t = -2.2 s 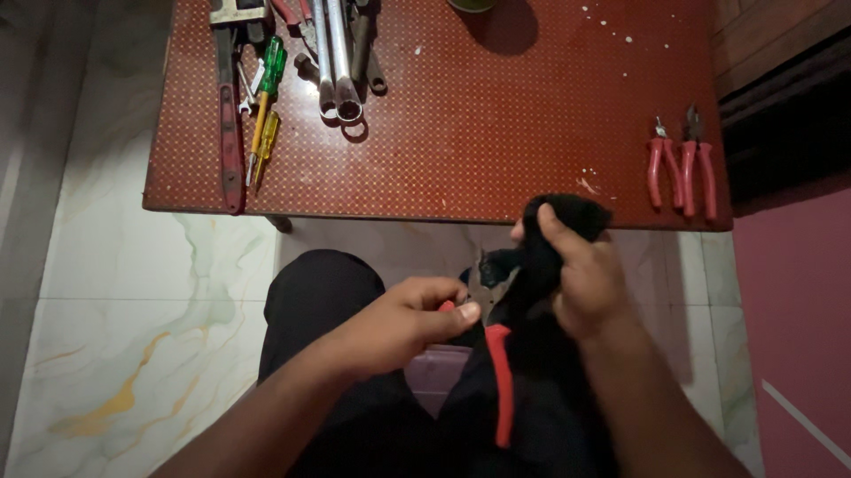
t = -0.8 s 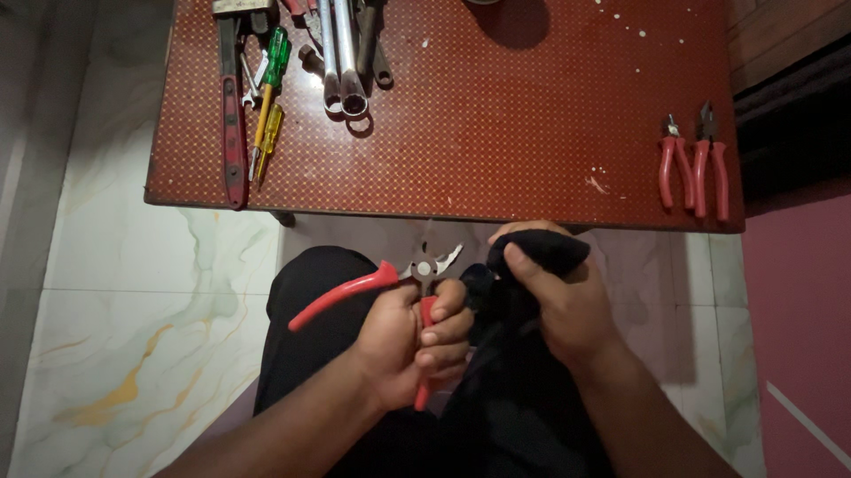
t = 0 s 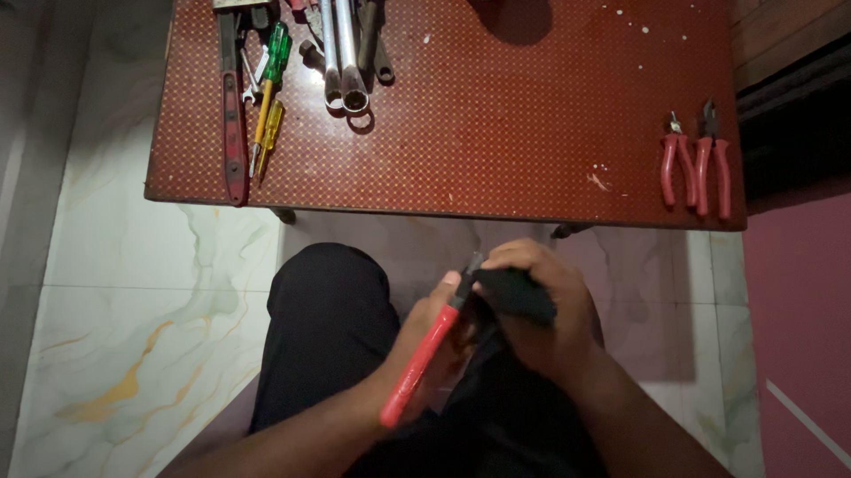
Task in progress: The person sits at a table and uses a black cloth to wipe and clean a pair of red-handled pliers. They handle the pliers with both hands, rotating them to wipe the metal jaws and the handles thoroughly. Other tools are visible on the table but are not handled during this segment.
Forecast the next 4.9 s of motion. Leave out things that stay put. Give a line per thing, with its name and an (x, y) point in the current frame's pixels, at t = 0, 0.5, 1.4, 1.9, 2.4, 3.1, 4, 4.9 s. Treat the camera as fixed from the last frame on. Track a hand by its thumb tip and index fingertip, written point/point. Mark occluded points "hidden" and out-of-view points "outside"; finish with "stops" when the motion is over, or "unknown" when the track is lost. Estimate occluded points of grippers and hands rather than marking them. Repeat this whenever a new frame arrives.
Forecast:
red-handled combination pliers: (448, 315) (446, 306) (439, 296) (459, 304) (452, 295) (458, 292) (478, 289) (480, 291)
black cloth: (512, 295) (492, 293) (478, 317) (500, 298) (504, 282) (535, 250) (528, 249) (526, 249)
left hand: (447, 275)/(460, 323) (466, 310)/(457, 345) (436, 270)/(454, 308) (446, 259)/(462, 321) (453, 262)/(456, 323) (436, 246)/(451, 303) (447, 245)/(469, 300) (443, 266)/(476, 306)
right hand: (480, 283)/(490, 269) (476, 298)/(483, 258) (467, 317)/(454, 276) (483, 283)/(484, 240) (486, 278)/(490, 230) (521, 247)/(516, 214) (502, 242)/(494, 234) (495, 244)/(490, 236)

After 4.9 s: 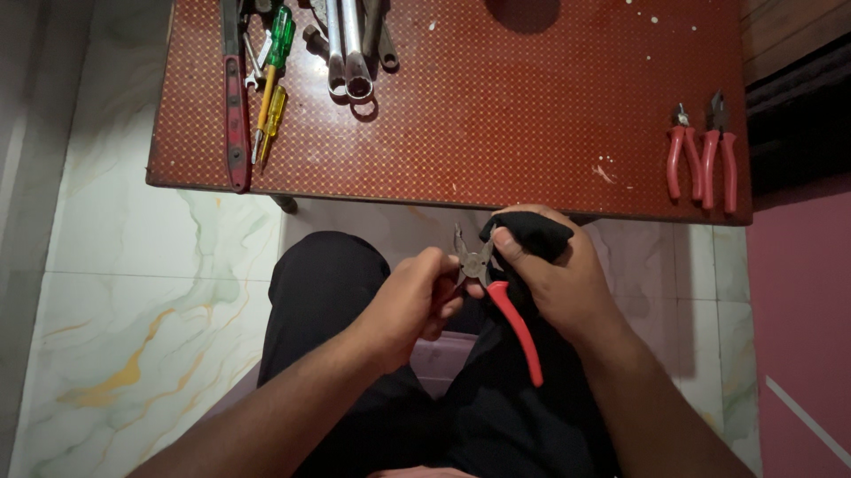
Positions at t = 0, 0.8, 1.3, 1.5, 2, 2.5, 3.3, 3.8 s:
black cloth: (529, 239) (529, 239) (529, 241) (530, 240) (548, 245) (540, 244) (541, 237) (511, 257)
left hand: (445, 256)/(477, 296) (459, 263)/(476, 296) (464, 261)/(472, 299) (474, 278)/(479, 296) (473, 267)/(502, 300) (494, 349)/(491, 349) (483, 343)/(489, 341) (485, 327)/(479, 322)
right hand: (498, 234)/(493, 226) (497, 237)/(492, 227) (498, 237)/(493, 227) (497, 238)/(494, 226) (531, 225)/(520, 214) (529, 222)/(509, 218) (571, 194)/(531, 198) (497, 257)/(496, 225)

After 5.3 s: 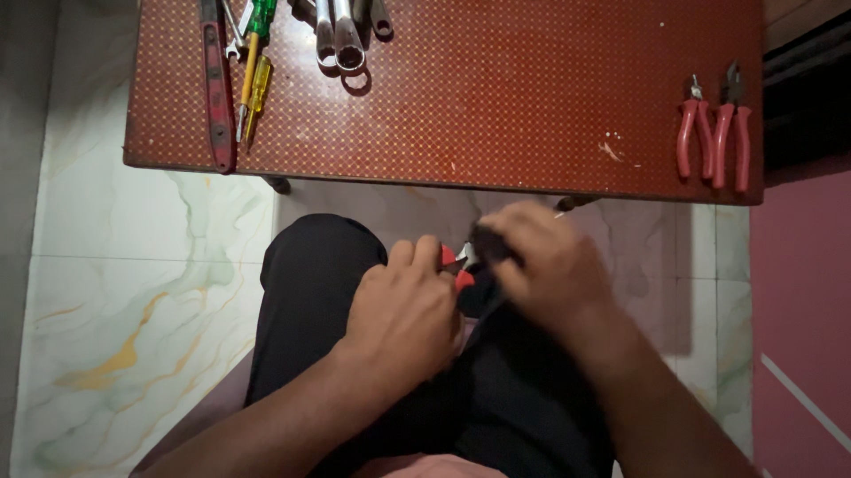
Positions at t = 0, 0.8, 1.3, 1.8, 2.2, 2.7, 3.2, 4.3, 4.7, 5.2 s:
red-handled combination pliers: (453, 267) (451, 269) (452, 269) (451, 269) (450, 267) (449, 265) (455, 267) (455, 263) (462, 244) (459, 244)
black cloth: (491, 250) (484, 261) (482, 263) (475, 277) (475, 282) (475, 280) (474, 266) (510, 239) (511, 238) (505, 249)
left hand: (452, 315)/(434, 300) (446, 311)/(432, 296) (446, 317)/(429, 297) (445, 317)/(427, 302) (445, 308)/(431, 294) (446, 310)/(428, 295) (443, 316)/(434, 297) (473, 303)/(447, 285) (485, 281)/(465, 273) (452, 236)/(444, 201)
right hand: (488, 255)/(484, 226) (502, 271)/(480, 234) (505, 267)/(479, 237) (493, 266)/(471, 242) (502, 275)/(471, 243) (490, 281)/(469, 247) (487, 278)/(465, 244) (489, 236)/(501, 212) (491, 235)/(481, 213) (472, 258)/(472, 214)

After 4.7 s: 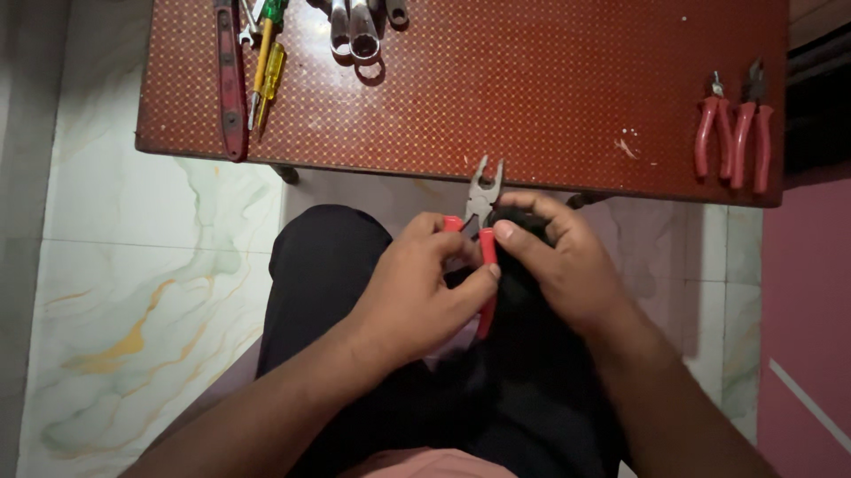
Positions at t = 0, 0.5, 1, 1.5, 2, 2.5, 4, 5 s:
red-handled combination pliers: (472, 235) (469, 235) (493, 247) (513, 256) (474, 222) (474, 240) (477, 247) (478, 252)
black cloth: (521, 230) (515, 241) (530, 252) (557, 258) (570, 232) (511, 245) stops
left hand: (495, 273)/(475, 265) (462, 227)/(454, 192) (471, 234)/(483, 249) (466, 231)/(467, 264) (436, 235)/(463, 225) (460, 255)/(496, 235) (459, 248)/(489, 243) (456, 250)/(486, 255)
right hand: (501, 227)/(491, 204) (481, 249)/(482, 205) (505, 267)/(497, 208) (538, 277)/(508, 200) (572, 211)/(568, 188) (491, 248)/(495, 220) (495, 252)/(503, 227) (491, 257)/(500, 228)

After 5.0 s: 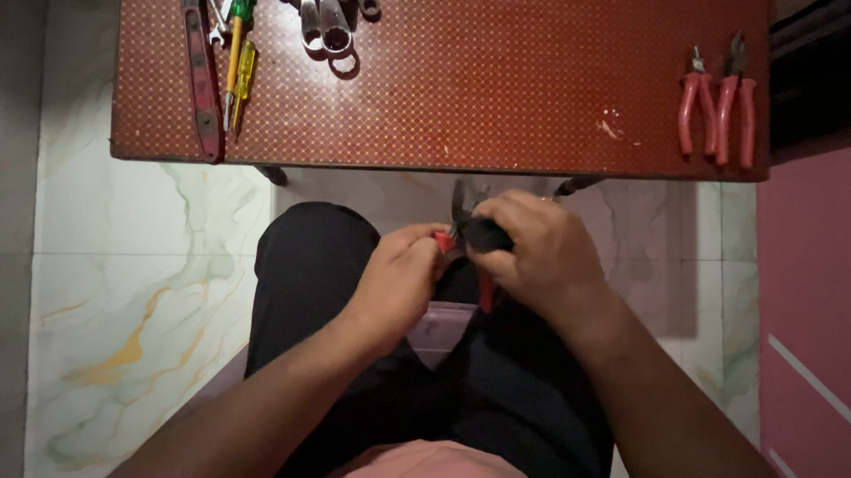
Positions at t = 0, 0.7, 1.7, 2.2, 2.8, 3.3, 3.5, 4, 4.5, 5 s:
red-handled combination pliers: (460, 244) (460, 242) (472, 237) (473, 237) (487, 258) (492, 293) (491, 298) (495, 303) stops
black cloth: (487, 236) (490, 237) (541, 212) (524, 210) (526, 216) (503, 245) (504, 246) (512, 248) stops
left hand: (438, 243)/(469, 247) (440, 243)/(464, 255) (432, 232)/(468, 243) (444, 216)/(467, 258) (464, 238)/(474, 265) (474, 271)/(483, 290) (476, 274)/(484, 295) (480, 280)/(483, 304) stops
right hand: (472, 249)/(479, 220) (468, 245)/(480, 219) (538, 182)/(532, 187) (513, 195)/(510, 197) (502, 219)/(507, 165) (488, 264)/(484, 225) (490, 268)/(480, 227) (495, 268)/(487, 238) (499, 276)/(488, 249) (501, 275)/(497, 254)

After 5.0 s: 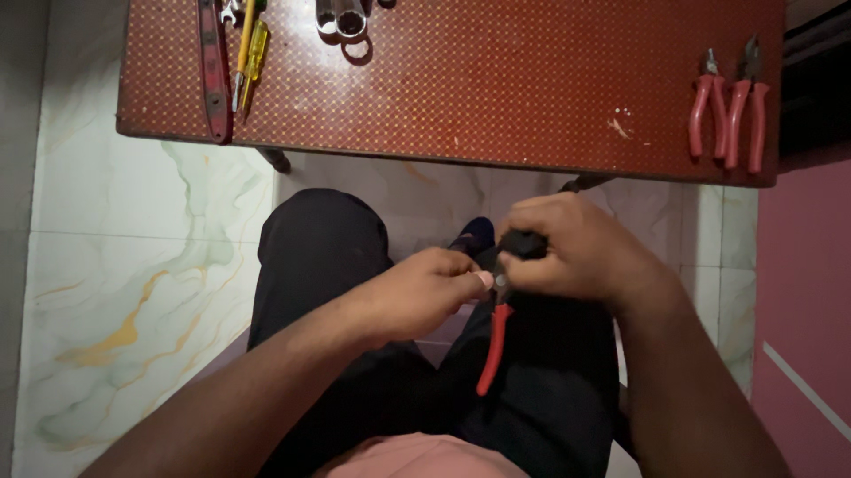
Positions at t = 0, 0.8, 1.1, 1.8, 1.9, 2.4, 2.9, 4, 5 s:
red-handled combination pliers: (499, 300) (494, 294) (497, 292) (497, 288) (496, 289) (500, 267) (485, 222) (471, 211) (471, 193)
black cloth: (523, 246) (517, 242) (518, 239) (523, 238) (521, 242) (550, 199) (575, 190) (518, 205) (526, 204)
left hand: (490, 276)/(486, 299) (485, 271)/(479, 291) (488, 272)/(480, 293) (490, 267)/(480, 292) (487, 269)/(479, 292) (480, 246)/(492, 270) (452, 197)/(477, 233) (469, 217)/(485, 225) (484, 235)/(476, 204)
right hand: (510, 268)/(507, 248) (508, 260)/(498, 239) (509, 255)/(503, 236) (503, 257)/(503, 231) (501, 262)/(507, 236) (530, 198)/(515, 185) (586, 159)/(553, 155) (507, 199)/(511, 170) (496, 207)/(503, 204)

